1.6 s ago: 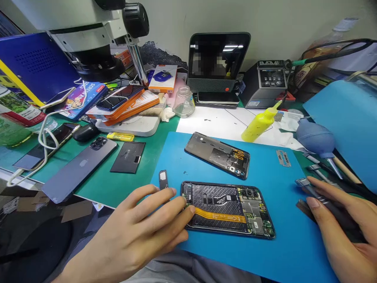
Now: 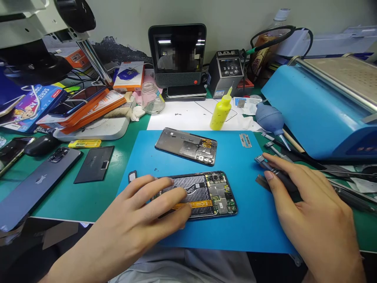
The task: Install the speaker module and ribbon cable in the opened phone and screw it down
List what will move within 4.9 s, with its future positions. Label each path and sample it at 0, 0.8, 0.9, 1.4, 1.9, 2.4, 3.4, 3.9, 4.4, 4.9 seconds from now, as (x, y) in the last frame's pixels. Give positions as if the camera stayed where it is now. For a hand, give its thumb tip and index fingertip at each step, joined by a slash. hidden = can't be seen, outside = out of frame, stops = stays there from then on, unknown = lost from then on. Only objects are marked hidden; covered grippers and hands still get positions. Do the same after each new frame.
orange ribbon cable: (191, 204) (189, 206) (197, 205) (185, 205) (181, 204) (181, 204) (163, 206) (154, 206) (181, 202) (186, 203)
left hand: (165, 205)/(187, 210) (192, 207)/(208, 203) (178, 201)/(195, 195) (165, 217)/(165, 179) (167, 216)/(165, 180) (170, 214)/(169, 181) (171, 217)/(166, 186) (171, 218)/(163, 188) (168, 226)/(158, 199) (154, 211)/(164, 206)
right hand: (269, 171)/(263, 155) (268, 172)/(262, 155) (267, 172)/(263, 155) (218, 211)/(211, 199) (210, 199)/(208, 206) (209, 201)/(206, 210) (184, 200)/(169, 210) (179, 198)/(161, 206) (206, 196)/(201, 190) (212, 201)/(207, 196)

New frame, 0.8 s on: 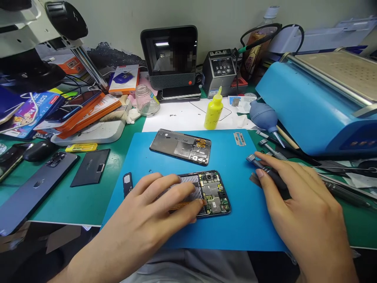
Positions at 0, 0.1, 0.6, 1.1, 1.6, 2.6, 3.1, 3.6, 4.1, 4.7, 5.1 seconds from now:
opened phone with exposed circuit board: (190, 195) (190, 195) (184, 195) (182, 194) (185, 194) (186, 194) (186, 194) (183, 194) stops
orange ribbon cable: (181, 205) (189, 204) (177, 204) (173, 204) (173, 204) (152, 206) (141, 206) (173, 201) (179, 203) stops
left hand: (184, 207)/(200, 202) (170, 201)/(187, 194) (157, 217)/(158, 179) (159, 216)/(158, 180) (163, 214)/(162, 181) (166, 217)/(158, 187) (165, 218)/(155, 188) (160, 226)/(151, 199) (147, 211)/(156, 206) (150, 213)/(158, 207) (160, 216)/(170, 208)
right hand: (260, 169)/(254, 153) (259, 169)/(255, 153) (209, 210)/(202, 198) (201, 197)/(200, 205) (201, 200)/(197, 209) (173, 200)/(157, 209) (164, 197)/(146, 205) (195, 195)/(192, 189) (203, 200)/(199, 195) (202, 202)/(197, 201) (202, 196)/(194, 195)

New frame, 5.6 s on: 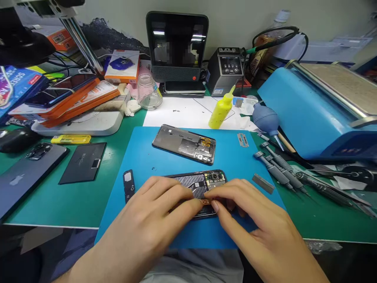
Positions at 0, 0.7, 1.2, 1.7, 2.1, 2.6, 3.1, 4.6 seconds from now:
orange ribbon cable: (201, 202) (210, 203) (210, 202) (208, 202) (200, 202) (196, 203) (200, 201) (203, 201)
left hand: (197, 216)/(206, 207) (195, 219)/(210, 206) (196, 220)/(209, 205) (197, 218)/(210, 204) (195, 213)/(208, 204) (197, 225)/(204, 208) (208, 229)/(201, 206) (207, 193)/(203, 190)
right hand: (216, 198)/(207, 201) (224, 202)/(213, 199) (226, 201)/(218, 199) (226, 202)/(215, 197) (226, 203)/(217, 199) (231, 201)/(220, 196) (229, 206)/(216, 198) (222, 203)/(210, 198)

